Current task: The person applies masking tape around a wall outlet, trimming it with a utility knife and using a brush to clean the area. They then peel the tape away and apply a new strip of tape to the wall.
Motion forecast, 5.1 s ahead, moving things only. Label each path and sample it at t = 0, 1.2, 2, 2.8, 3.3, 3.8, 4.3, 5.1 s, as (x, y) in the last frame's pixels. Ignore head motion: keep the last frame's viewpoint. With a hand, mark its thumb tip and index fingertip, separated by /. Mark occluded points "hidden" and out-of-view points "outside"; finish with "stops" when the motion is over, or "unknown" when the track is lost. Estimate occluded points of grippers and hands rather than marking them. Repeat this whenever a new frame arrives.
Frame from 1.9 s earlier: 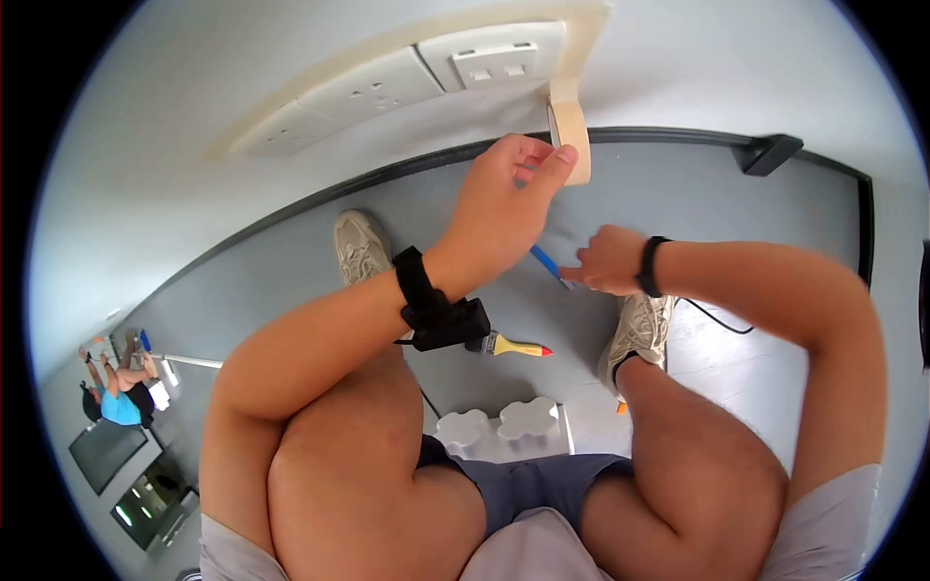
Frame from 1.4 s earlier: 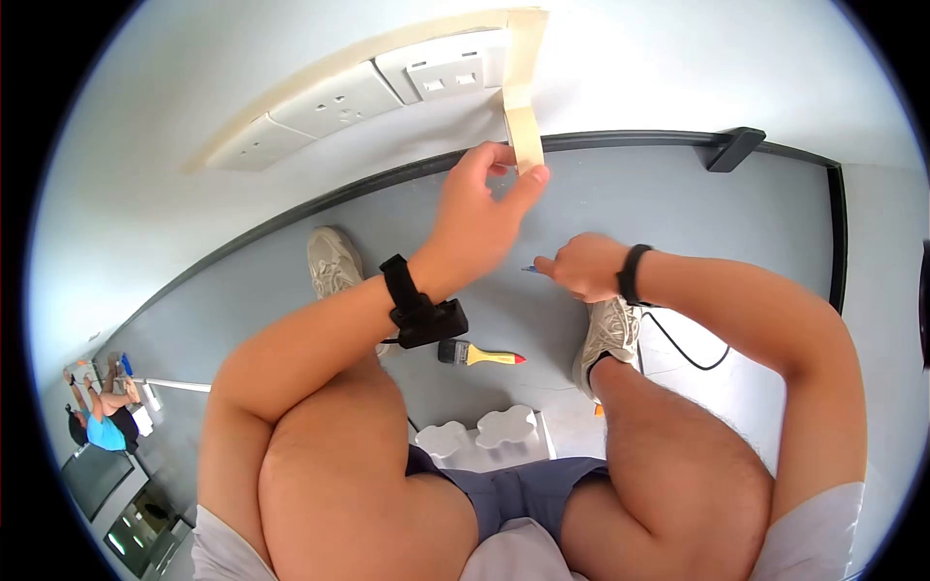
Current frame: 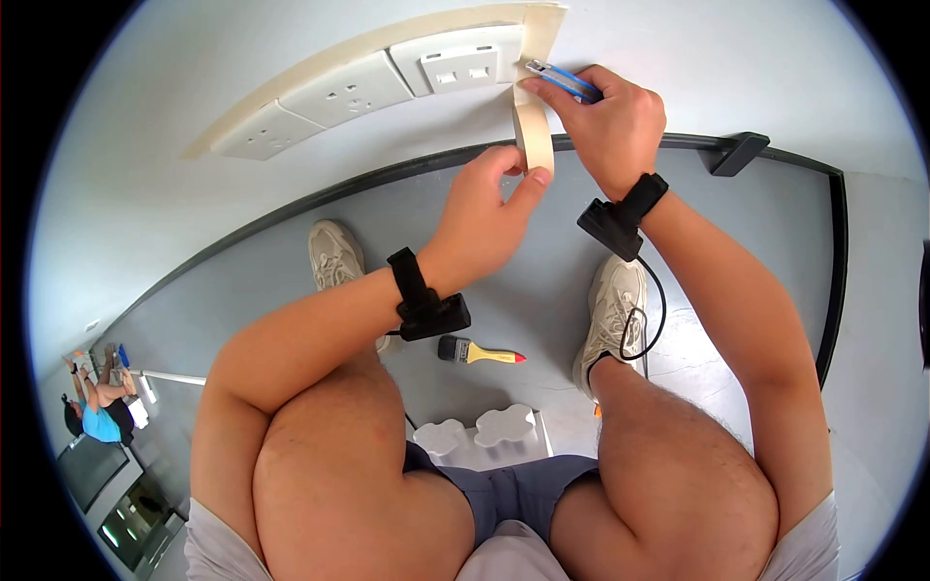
blue utility knife: (567, 81) (561, 85) (600, 119) (591, 131) (600, 119) (590, 116) (577, 98) (572, 96)
right hand: (529, 80)/(574, 93) (524, 85)/(563, 96) (631, 133)/(625, 118) (622, 152)/(611, 144) (625, 141)/(635, 147) (617, 122)/(608, 106) (599, 108)/(598, 93) (593, 105)/(592, 90)

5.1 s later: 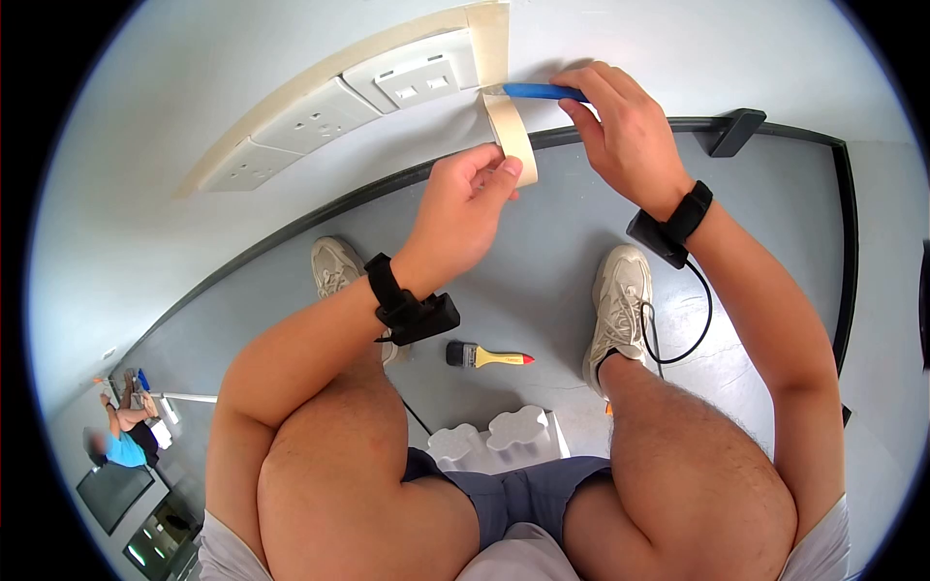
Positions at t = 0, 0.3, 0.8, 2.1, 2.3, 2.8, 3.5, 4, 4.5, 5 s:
masking tape roll: (513, 142) (513, 143) (512, 141) (513, 143) (513, 145) (512, 145) (511, 151) (507, 158) (533, 227) (535, 240)
blue utility knife: (541, 92) (540, 90) (543, 91) (559, 88) (561, 88) (561, 87) (551, 123) (534, 132) (547, 149) (524, 122)
left hand: (522, 158)/(527, 170) (520, 157)/(527, 170) (519, 160)/(524, 172) (520, 160)/(527, 172) (520, 159)/(526, 170) (518, 162)/(524, 170) (513, 164)/(518, 176) (508, 169)/(515, 176) (535, 237)/(522, 249) (535, 253)/(523, 265)
right hand: (566, 97)/(563, 82) (566, 96)/(562, 80) (568, 96)/(567, 83) (587, 96)/(584, 82) (590, 94)/(587, 80) (591, 93)/(586, 78) (562, 132)/(525, 99) (566, 142)/(503, 96) (563, 159)/(513, 117) (534, 147)/(490, 95)

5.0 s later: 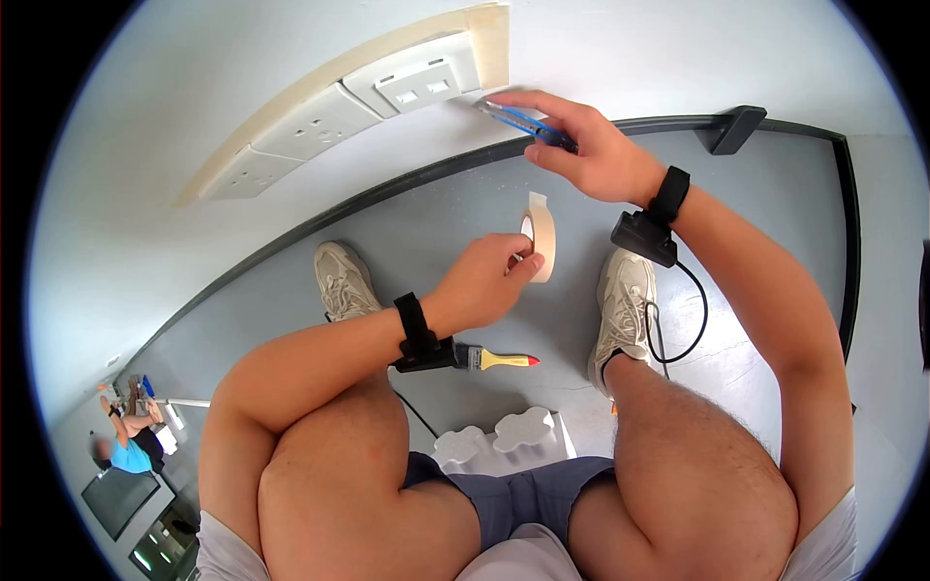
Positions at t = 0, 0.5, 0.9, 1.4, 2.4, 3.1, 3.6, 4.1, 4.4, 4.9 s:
masking tape roll: (539, 243) (537, 244) (529, 251) (502, 248) (435, 264) (464, 255) (482, 250) (462, 280) (472, 278) (434, 253)
blue utility knife: (526, 125) (533, 157) (568, 187) (565, 215) (502, 272) stops
small crumpled tape scrap: hidden hidden hidden hidden hidden hidden (295, 308) (388, 292) (422, 287) (460, 282)
left hand: (539, 255)/(527, 268) (537, 257)/(527, 269) (529, 267)/(516, 278) (502, 263)/(491, 274) (436, 283)/(434, 293) unknown
right hand: (537, 149)/(492, 98) (544, 172)/(512, 138) (587, 192)/(577, 190) (585, 213)/(591, 219) (469, 275)/(467, 267) unknown

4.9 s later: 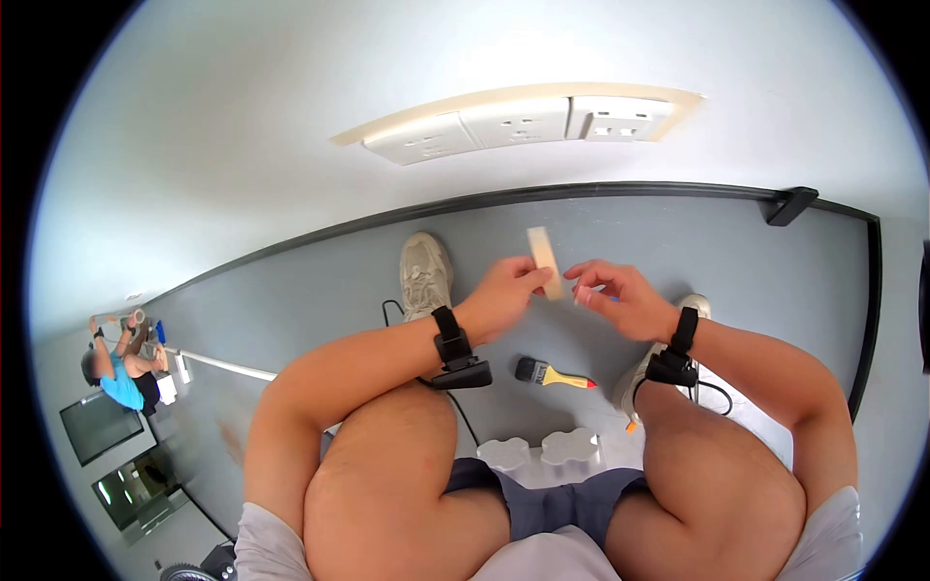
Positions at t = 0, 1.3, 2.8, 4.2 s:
masking tape roll: (545, 266) (499, 212) (400, 226) (390, 220)
small crumpled tape scrap: (575, 296) (750, 265) stops
left hand: (550, 267)/(558, 275) (500, 229)/(499, 235) (405, 236)/(404, 258) (333, 184)/(328, 187)
right hand: (581, 288)/(580, 288) (613, 252)/(616, 245) (394, 216)/(380, 217) (387, 251)/(395, 225)

